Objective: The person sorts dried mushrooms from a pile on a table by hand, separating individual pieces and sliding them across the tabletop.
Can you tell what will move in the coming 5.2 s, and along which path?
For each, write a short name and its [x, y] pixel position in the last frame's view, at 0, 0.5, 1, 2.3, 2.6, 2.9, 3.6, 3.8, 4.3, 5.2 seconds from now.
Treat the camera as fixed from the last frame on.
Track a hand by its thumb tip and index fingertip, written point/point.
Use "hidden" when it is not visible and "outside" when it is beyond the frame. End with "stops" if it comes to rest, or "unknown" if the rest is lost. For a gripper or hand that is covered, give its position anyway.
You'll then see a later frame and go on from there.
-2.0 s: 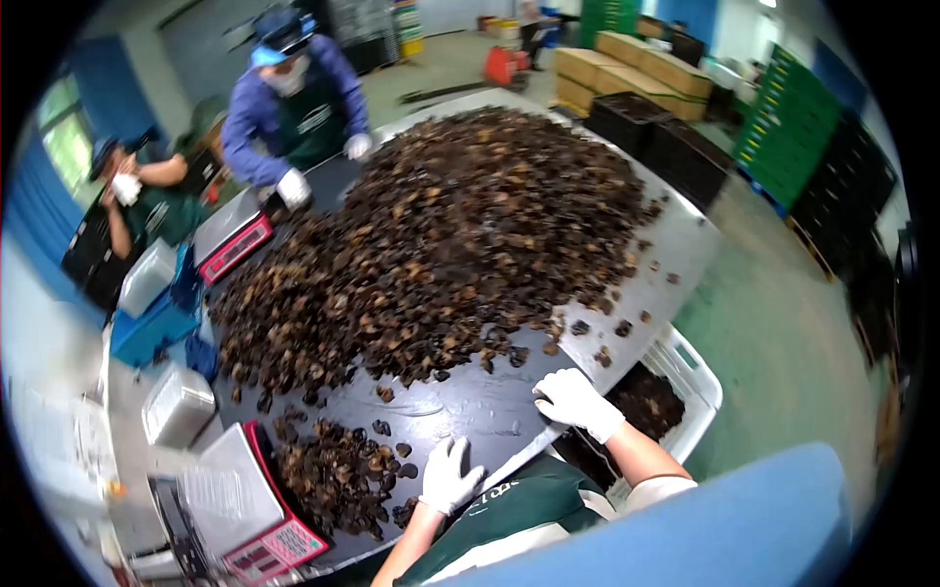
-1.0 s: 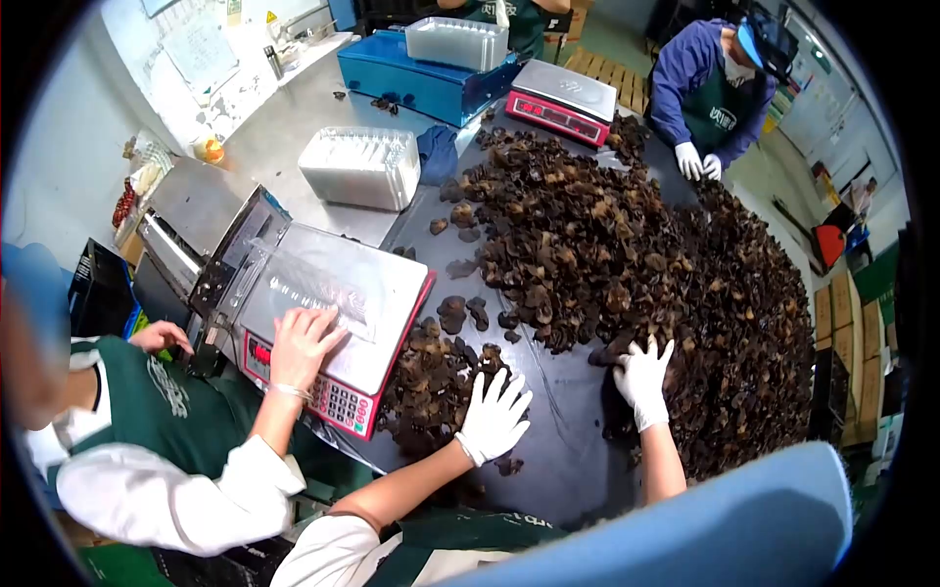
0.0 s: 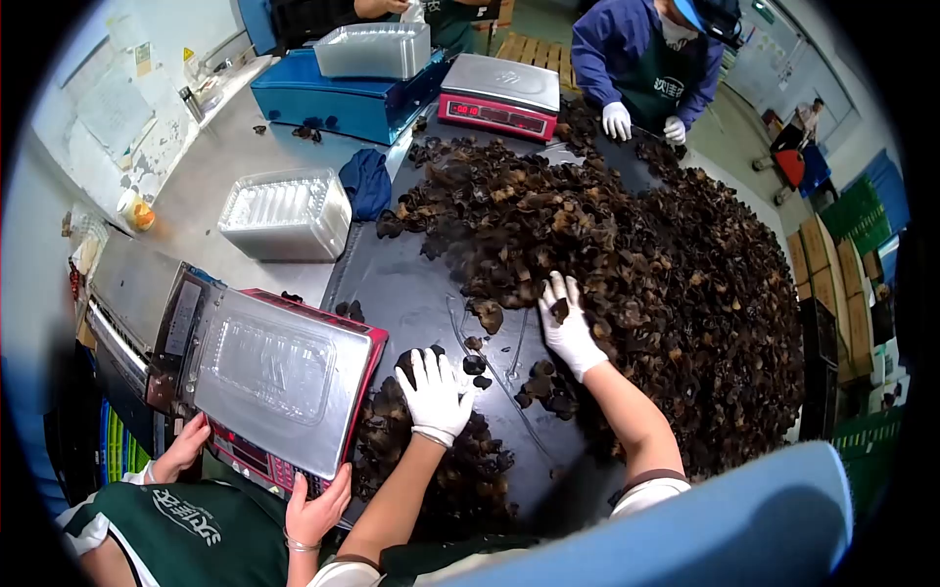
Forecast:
first handful of dark dried mushrooms: hidden hidden hidden hidden hidden hidden hidden hidden [450, 478] [428, 507]
left hand: [471, 391]/[440, 355] [457, 396]/[435, 380] [451, 401]/[435, 382] [339, 452]/[326, 411] [321, 442]/[319, 426] [318, 468]/[308, 443] [413, 545]/[393, 506] [420, 545]/[394, 509] [420, 531]/[367, 493] [448, 495]/[430, 478]
right hand: [545, 309]/[538, 288] [645, 277]/[641, 267] [461, 376]/[453, 348] [500, 288]/[484, 259] [393, 302]/[385, 297] [354, 312]/[345, 315] [551, 434]/[549, 430] [532, 451]/[524, 442] [522, 483]/[514, 463] [434, 500]/[428, 483]

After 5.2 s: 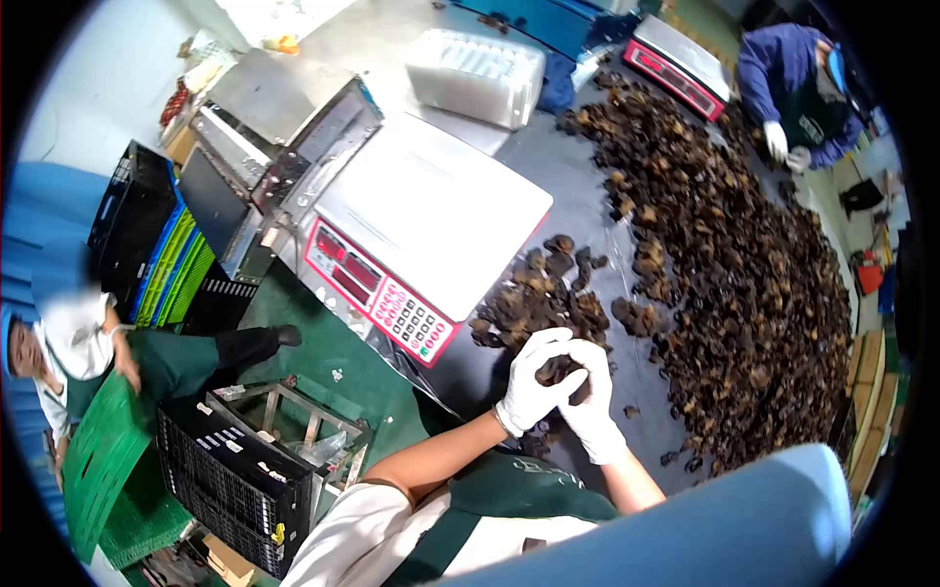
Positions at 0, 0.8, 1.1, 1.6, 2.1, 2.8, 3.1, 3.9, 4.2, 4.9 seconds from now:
first handful of dark dried mushrooms: [560, 376] [424, 206] [410, 195] stops
second handful of dark dried mushrooms: hidden hidden [546, 350] [553, 355] [446, 211] [433, 212] stops
left hand: [576, 372]/[571, 345] [368, 162]/[378, 151] [423, 260]/[424, 236] [525, 370]/[536, 354] [405, 202]/[393, 179] [323, 175]/[334, 162] [345, 214]/[348, 201] [438, 292]/[442, 278] [433, 369]/[433, 353] [498, 421]/[500, 401]
right hand: [558, 375]/[567, 351] [449, 250]/[454, 179] [556, 315]/[576, 277] [569, 349]/[571, 337] [465, 207]/[470, 198] [478, 188]/[471, 172] [498, 241]/[496, 226] [482, 244]/[490, 235] [477, 243]/[479, 235] [606, 272]/[612, 267]

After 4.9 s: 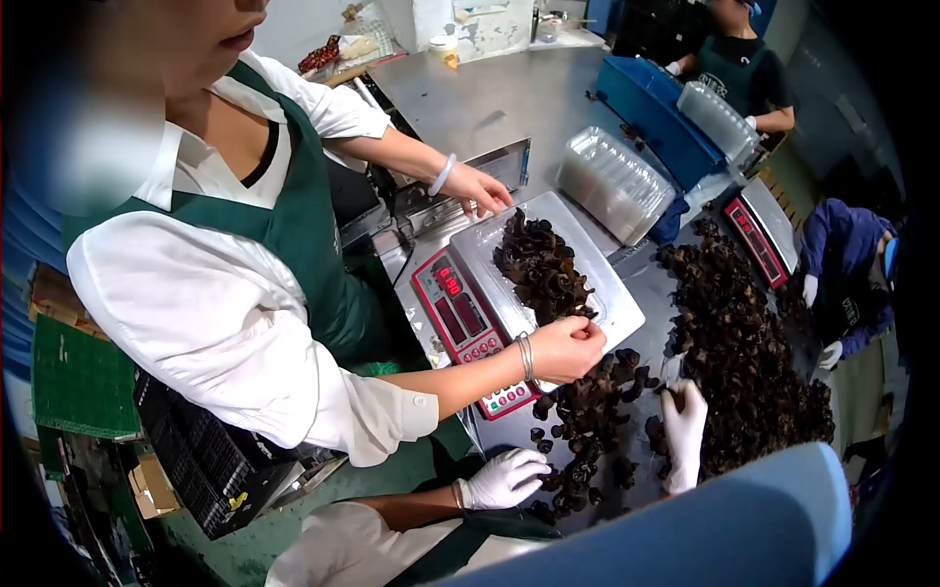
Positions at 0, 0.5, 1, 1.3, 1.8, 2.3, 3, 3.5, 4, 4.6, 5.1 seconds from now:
left hand: [536, 484]/[546, 468] [571, 549]/[599, 540] [661, 406]/[669, 401] [661, 379]/[667, 371] [646, 414]/[660, 401] [650, 441]/[658, 434] [646, 510]/[660, 509] [639, 502]/[655, 497] [682, 458]/[693, 448] [624, 444]/[628, 438] [685, 370]/[690, 352]
right hand: [667, 393]/[673, 391] [665, 485]/[677, 473] [612, 483]/[642, 468] [663, 451]/[681, 437] [646, 586]/[649, 576] [644, 568]/[662, 561] [624, 556]/[641, 544] [597, 547]/[621, 528] [595, 567]/[635, 546] [585, 479]/[623, 448] [667, 503]/[688, 491]

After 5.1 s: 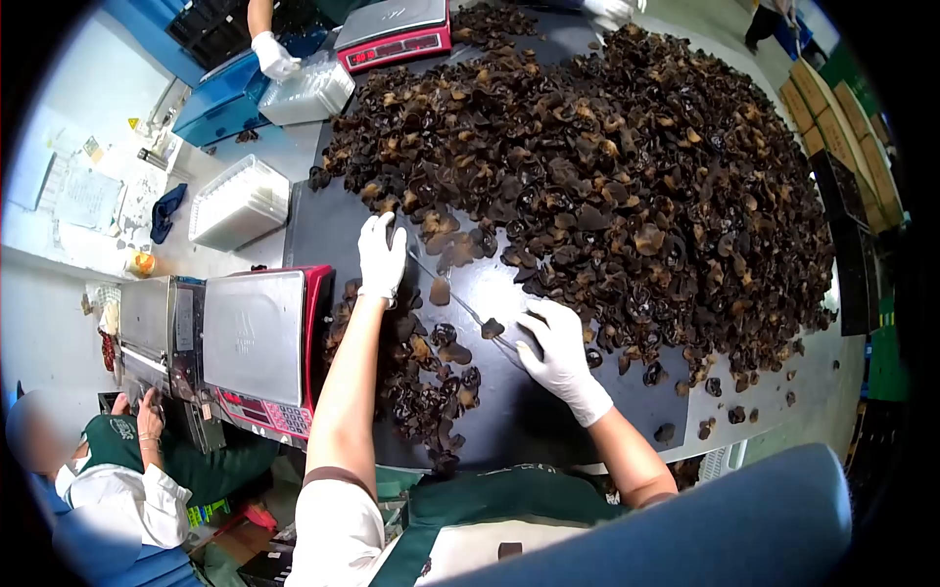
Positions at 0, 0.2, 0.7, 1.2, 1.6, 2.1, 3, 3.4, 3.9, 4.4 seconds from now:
left hand: [400, 231]/[388, 214] [399, 205]/[375, 190] [561, 230]/[541, 207] [660, 286]/[666, 239] [387, 188]/[366, 170] [582, 233]/[573, 204] [579, 331]/[572, 300] [539, 381]/[547, 367] [539, 357]/[549, 332] [459, 368]/[469, 340]
right hand: [520, 346]/[518, 315] [566, 347]/[567, 319] [663, 347]/[678, 323] [683, 329]/[713, 304] [681, 335]/[700, 314] [676, 326]/[692, 310] [643, 393]/[650, 375] [559, 421]/[567, 380] [584, 388]/[603, 351] [580, 443]/[587, 416]

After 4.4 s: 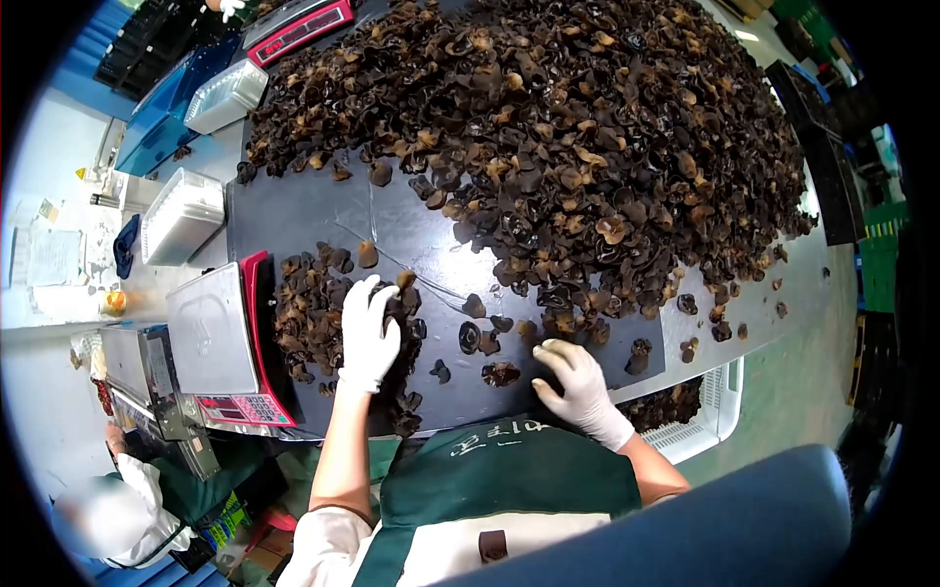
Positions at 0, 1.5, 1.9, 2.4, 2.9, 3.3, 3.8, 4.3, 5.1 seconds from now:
left hand: [392, 322]/[395, 291] [540, 324]/[554, 294] [501, 308]/[509, 297] [485, 331]/[482, 321] [371, 311]/[359, 282] [519, 281]/[527, 250] [438, 326]/[440, 314] [438, 356]/[448, 323] [489, 357]/[491, 336]
right hand: [538, 383]/[537, 351] [596, 333]/[609, 304] [610, 329]/[613, 323] [565, 331]/[566, 316] [519, 324]/[526, 284] [563, 314]/[567, 284] [539, 345]/[546, 287] [468, 361]/[456, 328] [539, 372]/[529, 352]

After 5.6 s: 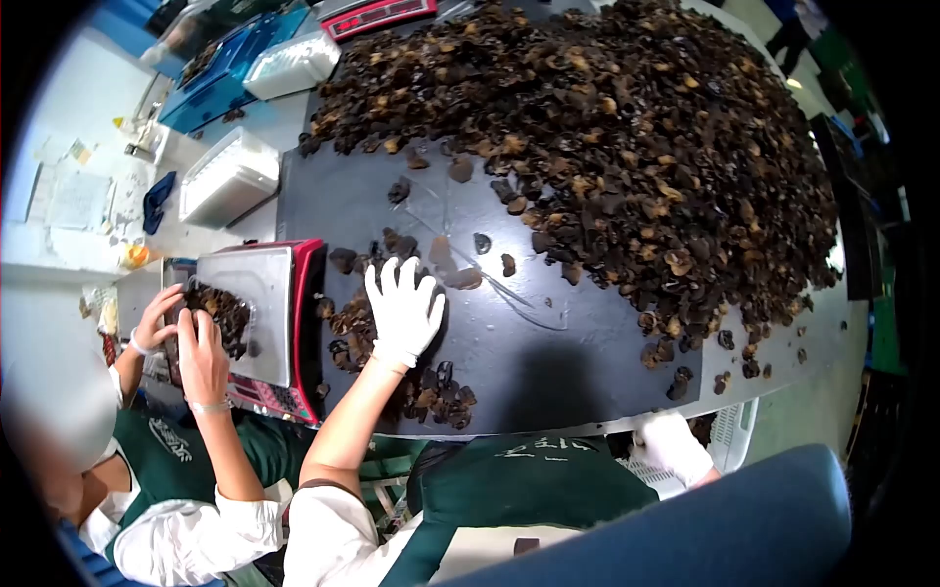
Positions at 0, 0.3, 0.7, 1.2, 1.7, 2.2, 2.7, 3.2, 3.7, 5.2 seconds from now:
large flat dark mushroom piece: hidden hidden hidden hidden hidden hidden hidden [545, 244] [545, 244] [508, 307]
left hand: [439, 296]/[432, 282] [525, 275]/[521, 256] [413, 269]/[404, 250] [485, 402]/[494, 358] [592, 294]/[605, 259] [584, 302]/[592, 277] [542, 343]/[555, 325] [532, 312]/[539, 295] [498, 332]/[506, 325] [491, 306]/[494, 265]
right hand: [635, 450]/[642, 440] [540, 313]/[538, 307] [638, 447]/[639, 444] [592, 435]/[616, 394] [683, 334]/[713, 308] [659, 334]/[675, 311] [577, 400]/[583, 364] [562, 404]/[566, 371] [563, 357]/[572, 323] [616, 396]/[627, 341]

